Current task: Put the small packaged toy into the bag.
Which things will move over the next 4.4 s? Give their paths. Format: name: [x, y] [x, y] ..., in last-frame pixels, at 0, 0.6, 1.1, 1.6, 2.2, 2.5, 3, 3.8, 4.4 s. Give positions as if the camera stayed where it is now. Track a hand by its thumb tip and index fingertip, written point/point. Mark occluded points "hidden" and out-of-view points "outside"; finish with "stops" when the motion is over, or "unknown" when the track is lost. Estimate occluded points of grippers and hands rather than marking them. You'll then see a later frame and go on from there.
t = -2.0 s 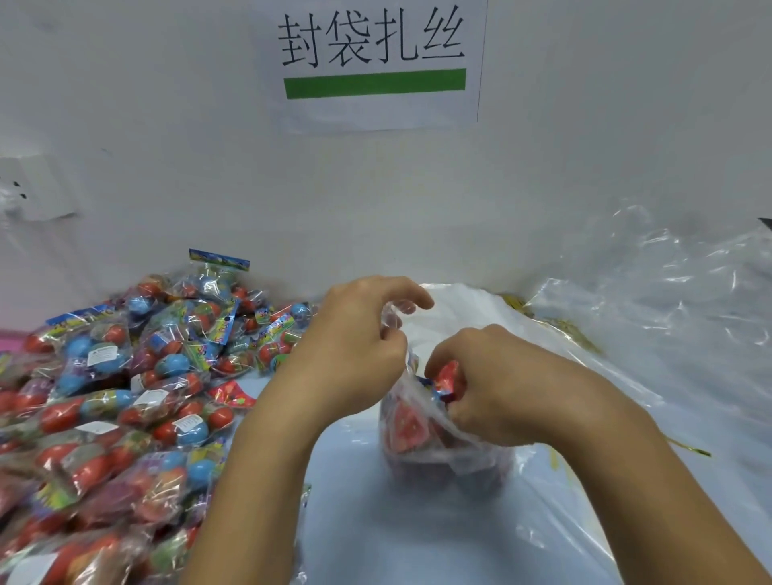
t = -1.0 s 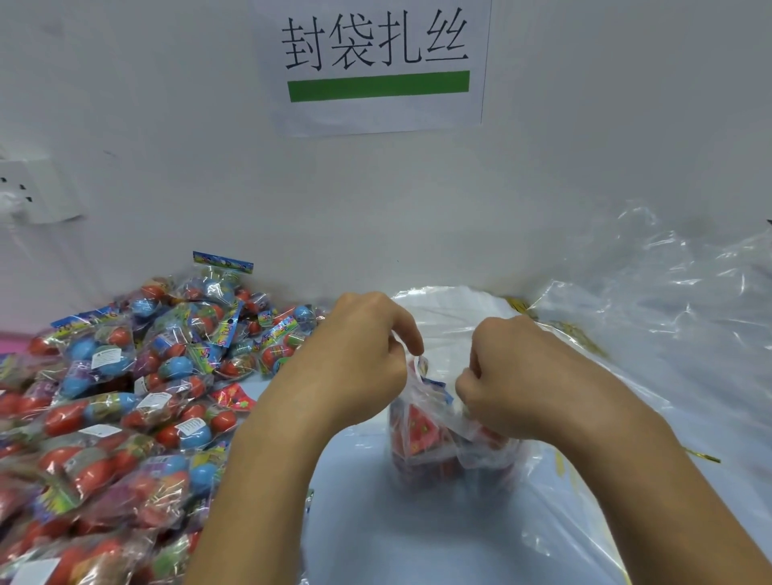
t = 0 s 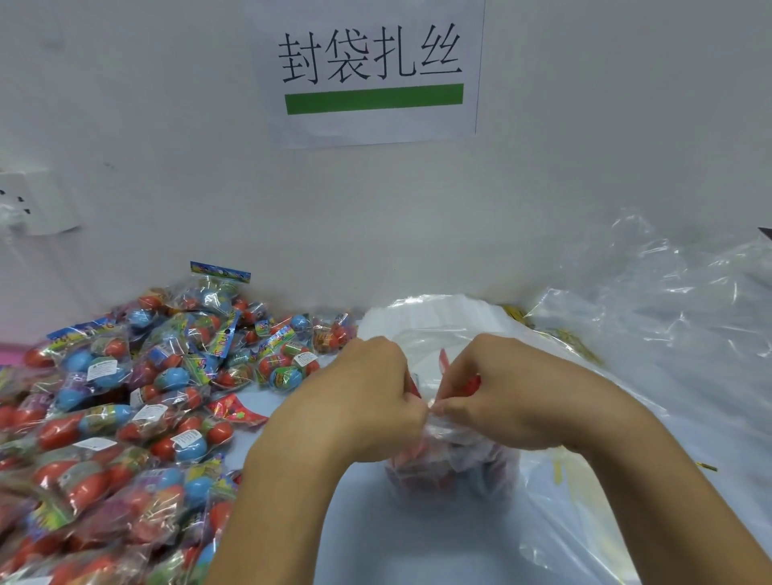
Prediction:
clear plastic bag of toys: [452, 454] [463, 451] [462, 443] [463, 439] [457, 416] [455, 408] [449, 414] [452, 407] [427, 418]
left hand: [405, 394]/[402, 416] [420, 382]/[407, 386] [450, 381]/[469, 359] [434, 377]/[450, 395] [374, 317]/[422, 314] [361, 284]/[399, 274] [311, 297]/[329, 266] [473, 344]/[462, 309] [404, 318]/[426, 325]
right hand: [432, 400]/[439, 424] [510, 380]/[480, 378] [516, 384]/[479, 392] [532, 403]/[514, 408] [518, 259]/[485, 248] [584, 254]/[558, 225] [514, 470]/[465, 339] [434, 349]/[422, 365] [398, 390]/[408, 382]

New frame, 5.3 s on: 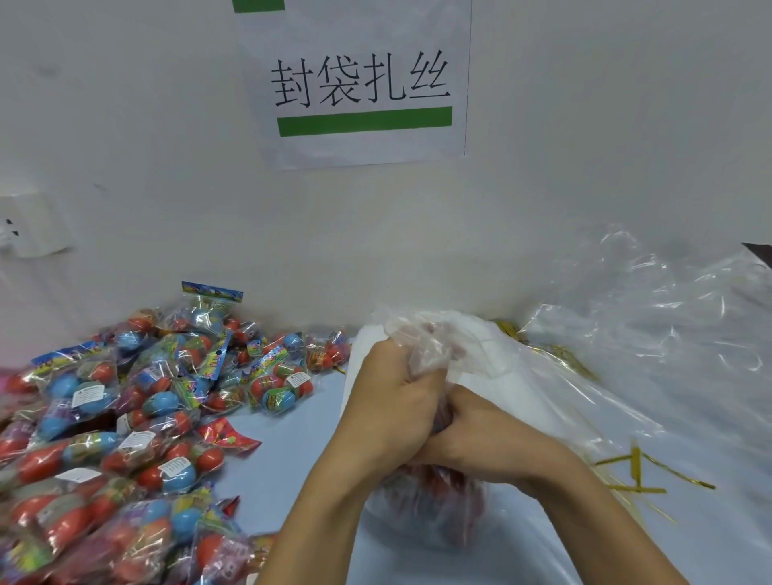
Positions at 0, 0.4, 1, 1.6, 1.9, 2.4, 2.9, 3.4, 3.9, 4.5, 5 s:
clear plastic bag of toys: [428, 464] [434, 467] [433, 477] [434, 482] [441, 482] [480, 382] [438, 362] [469, 354] [423, 421] [471, 355] [432, 394]
left hand: [438, 357]/[457, 366] [451, 352]/[485, 336] [446, 352]/[452, 404] [437, 346]/[453, 371] [457, 354]/[451, 378] [520, 471]/[491, 334] [435, 361]/[422, 329] [445, 346]/[446, 321] [412, 352]/[449, 387] [483, 361]/[453, 303] [422, 346]/[415, 339]
right hand: [396, 459]/[396, 441] [394, 499]/[383, 472] [385, 436]/[419, 440] [375, 482]/[380, 462] [405, 431]/[406, 444] [513, 340]/[486, 346] [488, 304]/[457, 297] [495, 314]/[468, 317] [427, 328]/[394, 315] [513, 329]/[479, 328] [470, 341]/[432, 344]

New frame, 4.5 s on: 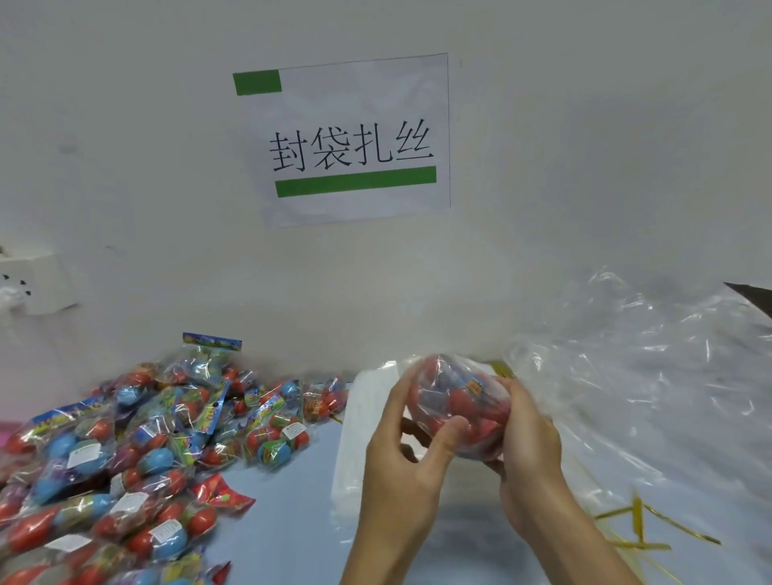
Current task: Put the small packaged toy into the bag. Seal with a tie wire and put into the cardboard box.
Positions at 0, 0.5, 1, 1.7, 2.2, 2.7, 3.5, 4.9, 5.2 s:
clear plastic bag of toys: [458, 408] [420, 450] [455, 443] [452, 467] hidden hidden [411, 494] [408, 498] [417, 500]
gold twist tie: [537, 509] [537, 509] [537, 509] [537, 509] [537, 509] [537, 509] [537, 509] [488, 403] [429, 428]
left hand: [466, 418]/[437, 358] [407, 403]/[403, 394] [479, 463]/[441, 389] [439, 420]/[424, 401] unknown
right hand: [501, 378]/[466, 379] [456, 394]/[420, 397] [511, 377]/[468, 372] [479, 392]/[445, 430] unknown

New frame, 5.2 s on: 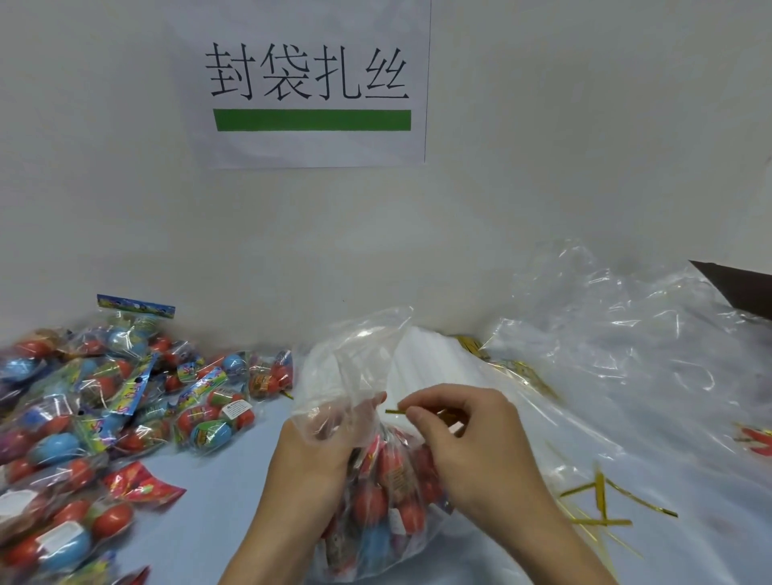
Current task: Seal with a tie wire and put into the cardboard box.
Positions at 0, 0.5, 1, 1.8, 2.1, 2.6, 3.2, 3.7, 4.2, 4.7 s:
clear plastic bag of toys: [380, 495] [376, 498] [389, 505] [394, 504] [398, 506] [400, 513] [396, 515] [407, 508] [418, 503] [411, 512]
gold twist tie: [397, 411] [385, 415] [396, 417] [396, 422] [398, 420] hidden hidden [391, 414] [405, 408] [409, 426]
left hand: [368, 396]/[386, 383] [369, 392]/[387, 404] [388, 395]/[406, 396] [381, 393]/[398, 408] [399, 407]/[413, 412] [418, 429]/[418, 417] [413, 413]/[426, 402] [403, 423]/[411, 422] [405, 421]/[418, 428] [390, 421]/[417, 418]
right hand: [408, 407]/[396, 415] [388, 411]/[380, 425] [400, 411]/[402, 432] [402, 416]/[386, 426] [393, 432]/[391, 434] [387, 434]/[391, 424] [393, 436]/[375, 448] [400, 414]/[398, 429] [407, 411]/[404, 431] [409, 430]/[402, 446]

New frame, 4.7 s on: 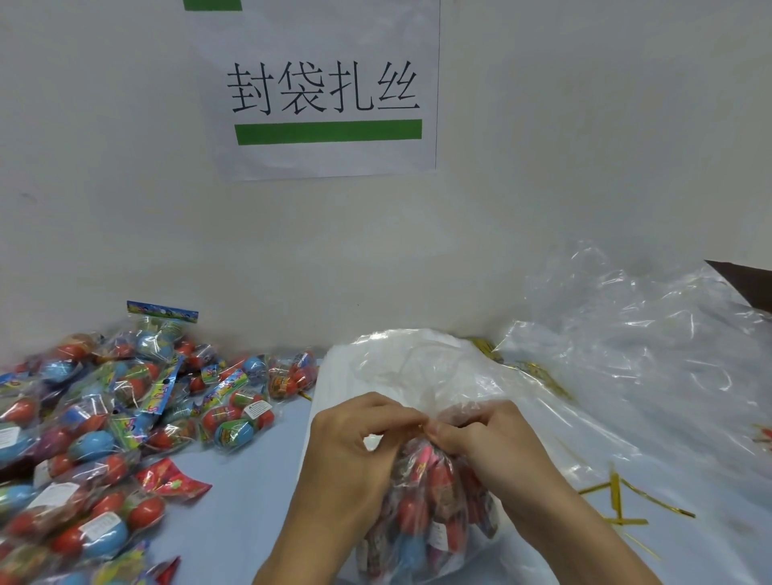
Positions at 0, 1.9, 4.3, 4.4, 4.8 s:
clear plastic bag of toys: [427, 507] [419, 489] [413, 497] stops
right hand: [424, 429]/[418, 444] [410, 400]/[407, 412] [413, 411]/[400, 412] [415, 412]/[402, 414] [416, 427]/[392, 424]

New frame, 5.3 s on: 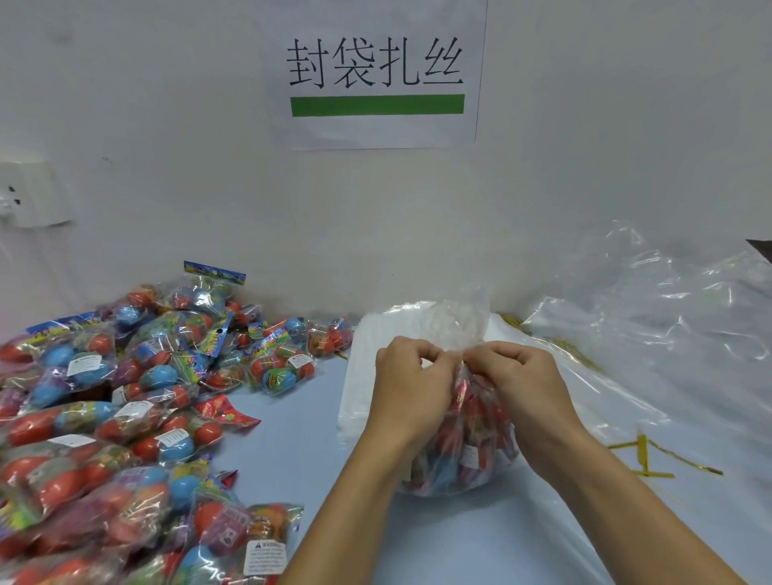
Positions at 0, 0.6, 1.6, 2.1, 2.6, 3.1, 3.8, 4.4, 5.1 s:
clear plastic bag of toys: [461, 428] [454, 429] [452, 422] [471, 429] [485, 433] [518, 384] [470, 353] outside hidden
gold twist tie: hidden [459, 357] hidden hidden hidden [525, 330] [536, 324] hidden hidden
left hand: [452, 351]/[457, 371] [454, 352]/[453, 354] [451, 347]/[463, 361] [466, 338]/[474, 335] [468, 340]/[477, 344] [533, 342]/[545, 329] [474, 312]/[450, 302] [496, 373]/[517, 368] [498, 388]/[520, 408]
right hand: [462, 359]/[452, 368] [458, 353]/[450, 357] [467, 341]/[463, 349] [479, 337]/[479, 345] [481, 342]/[503, 360] [534, 310]/[545, 329] [502, 342]/[493, 351] outside [684, 263]/[659, 254]

